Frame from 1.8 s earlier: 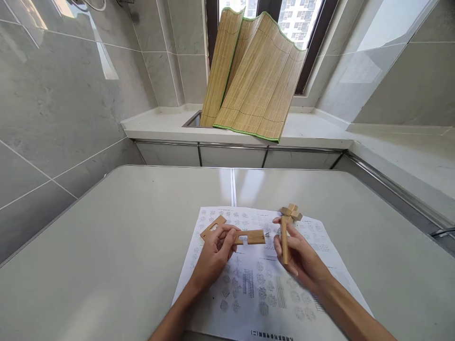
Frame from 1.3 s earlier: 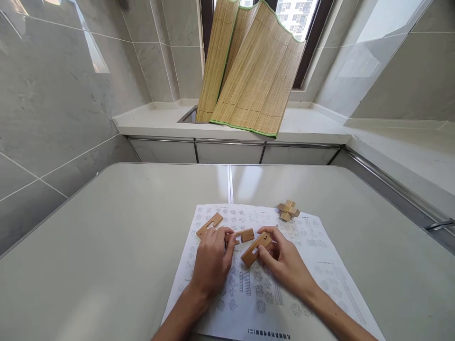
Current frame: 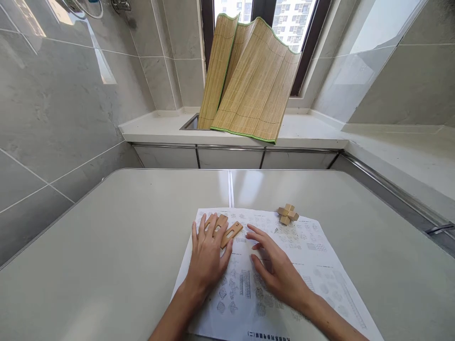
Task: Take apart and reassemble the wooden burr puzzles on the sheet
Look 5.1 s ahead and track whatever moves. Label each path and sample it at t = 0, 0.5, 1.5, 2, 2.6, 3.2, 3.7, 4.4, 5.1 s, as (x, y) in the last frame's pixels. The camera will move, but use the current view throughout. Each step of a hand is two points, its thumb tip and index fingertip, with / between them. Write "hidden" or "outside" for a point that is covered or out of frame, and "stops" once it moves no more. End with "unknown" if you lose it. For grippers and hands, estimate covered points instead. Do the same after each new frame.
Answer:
flat wooden slat with side notch: (210, 223) (205, 221) (196, 219) stops
flat wooden slat with cross notch: (221, 223) (211, 216) (206, 220) stops
flat wooden slat with closed slot: (232, 234) (216, 222) stops
pale notched wooden block: (287, 214) (287, 214) (280, 217) (246, 240) (246, 245) (245, 243) (231, 229) (248, 250) (236, 255)
pale notched wooden block: hidden hidden hidden hidden hidden hidden (232, 233) (239, 243) (245, 253)
pale notched wooden block: (287, 214) (287, 214) (280, 217) (246, 240) (248, 245) (253, 244) (251, 243) (250, 245) (249, 247)
left hand: (228, 240)/(230, 223) (217, 228)/(211, 211) (237, 247)/(243, 240) (251, 250)/(248, 230) (255, 258)/(247, 235) (256, 256)/(249, 236) (239, 235)/(237, 226) (257, 266)/(249, 239) (246, 270)/(242, 239)
right hand: (256, 256)/(246, 235) (265, 241)/(260, 234) (287, 216)/(287, 219) (258, 245)/(253, 242) (255, 252)/(253, 253) (254, 251)/(253, 239) (253, 249)/(256, 245) (257, 251)/(251, 250) (255, 253)/(257, 255)

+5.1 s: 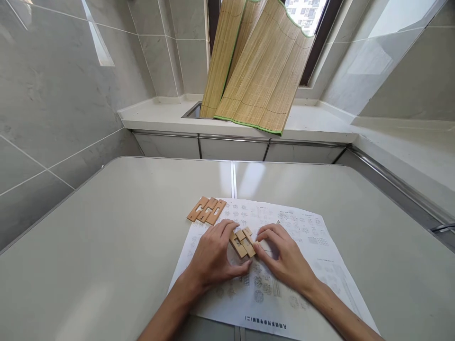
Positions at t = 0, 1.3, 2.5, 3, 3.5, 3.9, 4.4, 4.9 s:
flat wooden slat with side notch: (198, 208) (198, 208) (198, 208) (198, 208) (202, 204) (205, 203) (234, 207) (255, 224)
flat wooden slat with cross notch: (207, 210) (207, 210) (207, 210) (207, 210) (209, 209) (210, 206) (236, 213) (260, 235)
flat wooden slat with closed slot: (216, 212) (216, 212) (216, 212) (216, 212) (216, 212) (217, 211) (242, 221) (272, 237)
pale notched wooden block: (237, 245) (191, 245) stops
pale notched wooden block: (245, 243) (196, 239) stops
pale notched wooden block: (250, 238) (203, 235) stops
left hand: (247, 260)/(244, 229) (209, 242)/(192, 228) (187, 203)/(183, 213) (187, 203)/(183, 213) (203, 208)/(197, 213) (217, 210)/(202, 219) (241, 221)/(230, 223) (253, 228)/(243, 226)
right hand: (257, 243)/(259, 246) (256, 247)/(256, 257) (258, 244)/(256, 254) (257, 243)/(255, 254) (259, 246)/(258, 256) (263, 248)/(263, 258) (269, 236)/(270, 246) (273, 260)/(269, 219)

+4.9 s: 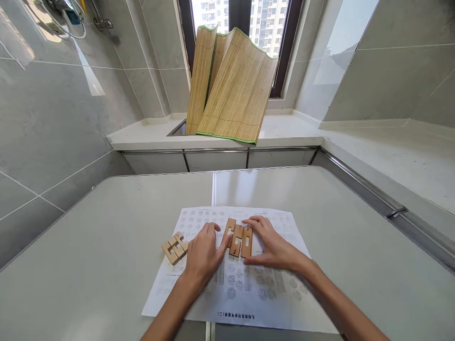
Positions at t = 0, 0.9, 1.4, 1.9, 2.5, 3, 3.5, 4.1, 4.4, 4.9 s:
flat wooden slat with cross notch: (237, 241) (243, 240) (243, 229) (240, 233) (239, 237) (239, 238) (241, 238) (242, 238) (243, 239) (242, 235)
flat wooden slat with closed slot: (247, 242) (254, 218) (255, 219) (252, 227) (250, 233) (247, 236) (247, 235) (246, 239) (246, 239) (245, 235)
left hand: (228, 234)/(220, 234) (240, 245)/(239, 251) (235, 231)/(231, 250) (232, 231)/(224, 247) (231, 233)/(224, 249) (231, 232)/(225, 250) (233, 236)/(225, 251) (234, 234)/(227, 251) stops
right hand: (245, 262)/(242, 225) (251, 228)/(255, 208) (266, 232)/(252, 209) (256, 243)/(248, 215) (254, 253)/(247, 222) (249, 255)/(244, 222) (253, 257)/(243, 222) (249, 261)/(241, 224) (250, 261)/(241, 224) (250, 225)/(246, 229)

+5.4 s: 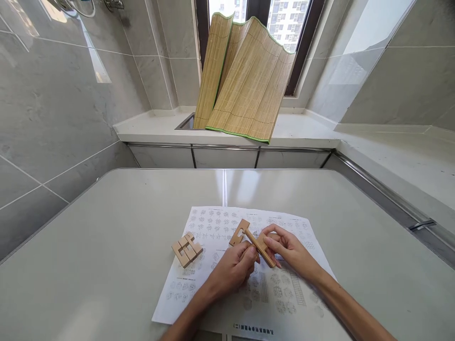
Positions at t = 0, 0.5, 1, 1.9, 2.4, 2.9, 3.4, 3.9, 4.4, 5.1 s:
flat wooden slat with side notch: (240, 231) (239, 234) (266, 217) (264, 233) (258, 232) (251, 229) (254, 229) (252, 231) (253, 225) (289, 211)
flat wooden slat with cross notch: (259, 244) (227, 225) (231, 229) (247, 233) (247, 235) (246, 234) (253, 234) (252, 234) (253, 226) (289, 211)
flat wooden slat with closed slot: (260, 248) (228, 218) (232, 221) (244, 226) (243, 228) (244, 228) (252, 228) (250, 231) (253, 225) (289, 211)
left hand: (258, 246)/(255, 264) (226, 220)/(231, 234) (231, 223)/(238, 234) (245, 230)/(251, 245) (247, 234)/(247, 254) (244, 231)/(245, 252) (255, 242)/(256, 254) (252, 240)/(253, 256) (238, 225)/(245, 251) (205, 252)/(191, 233)
right hand: (265, 237)/(263, 242) (237, 248)/(242, 222) (272, 222)/(271, 206) (266, 230)/(257, 230) (264, 232)/(258, 234) (262, 231)/(256, 230) (260, 232)/(257, 235) (260, 234)/(256, 239) (261, 233)/(259, 244) (286, 215)/(285, 213)

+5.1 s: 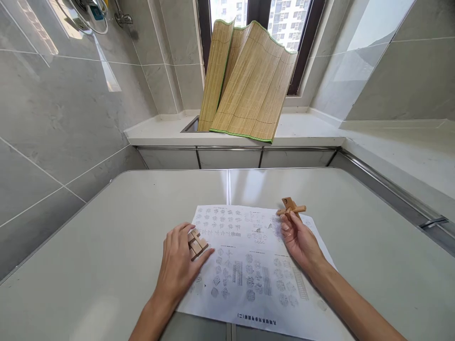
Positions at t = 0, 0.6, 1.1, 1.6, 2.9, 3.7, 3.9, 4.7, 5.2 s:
pale notched wooden block: (192, 249) (207, 249) (241, 246) (241, 238) (248, 242) (234, 227) (238, 231) (247, 245) (246, 242)
pale notched wooden block: (195, 243) (211, 244) (247, 245) (249, 253) (249, 253) (250, 232) (251, 236) (251, 244) (249, 238)
pale notched wooden block: (200, 240) (218, 239) (254, 243) (255, 227) (249, 239) (232, 222) (236, 225) (242, 241) (243, 237)
left hand: (210, 247)/(197, 229) (222, 250)/(213, 226) (256, 262)/(244, 230) (252, 258)/(243, 225) (259, 270)/(251, 233) (243, 239)/(231, 216) (247, 243)/(236, 218) (252, 261)/(248, 231) (254, 262)/(249, 230)
right hand: (288, 212)/(288, 211) (276, 217)/(275, 222) (252, 256)/(259, 249) (263, 235)/(257, 230) (256, 243)/(255, 238) (256, 244)/(252, 238) (258, 243)/(249, 234) (257, 248)/(248, 243) (255, 242)/(251, 242)

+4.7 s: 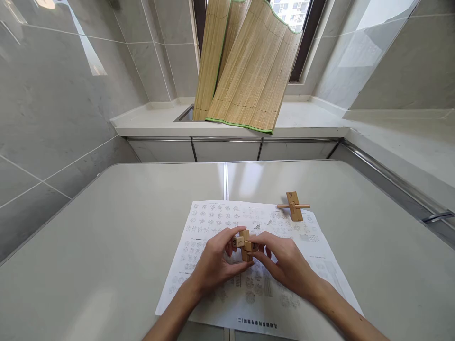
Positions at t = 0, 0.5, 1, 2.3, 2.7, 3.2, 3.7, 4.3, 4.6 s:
flat wooden slat with side notch: (294, 207) (294, 207) (294, 207) (294, 207) (294, 201) (294, 201) (301, 199) (240, 240) (243, 241)
flat wooden slat with cross notch: (294, 207) (294, 207) (294, 207) (294, 207) (294, 201) (294, 201) (301, 199) (240, 242) (243, 243)
flat wooden slat with closed slot: (294, 207) (294, 207) (294, 207) (294, 207) (294, 201) (294, 201) (301, 199) (240, 242) (241, 243)
pale notched wooden block: (245, 246) (245, 244) (245, 245) (275, 214) stops
pale notched wooden block: (250, 246) (249, 240) (246, 244) (275, 214) stops
pale notched wooden block: (240, 242) (242, 238) (242, 242) (275, 214) stops
left hand: (251, 261)/(246, 229) (254, 265)/(248, 229) (245, 267)/(251, 229) (238, 233)/(238, 231) (236, 232)/(239, 234) (236, 233)/(238, 236) (237, 233)/(239, 236) (254, 265)/(244, 222) (258, 270)/(244, 221)
right hand: (257, 249)/(247, 244) (254, 243)/(250, 241) (251, 244)/(251, 261) (263, 224)/(272, 238) (297, 205)/(302, 223) (294, 207)/(297, 218) (290, 212)/(284, 226) (246, 255)/(254, 271) (260, 232)/(259, 250)

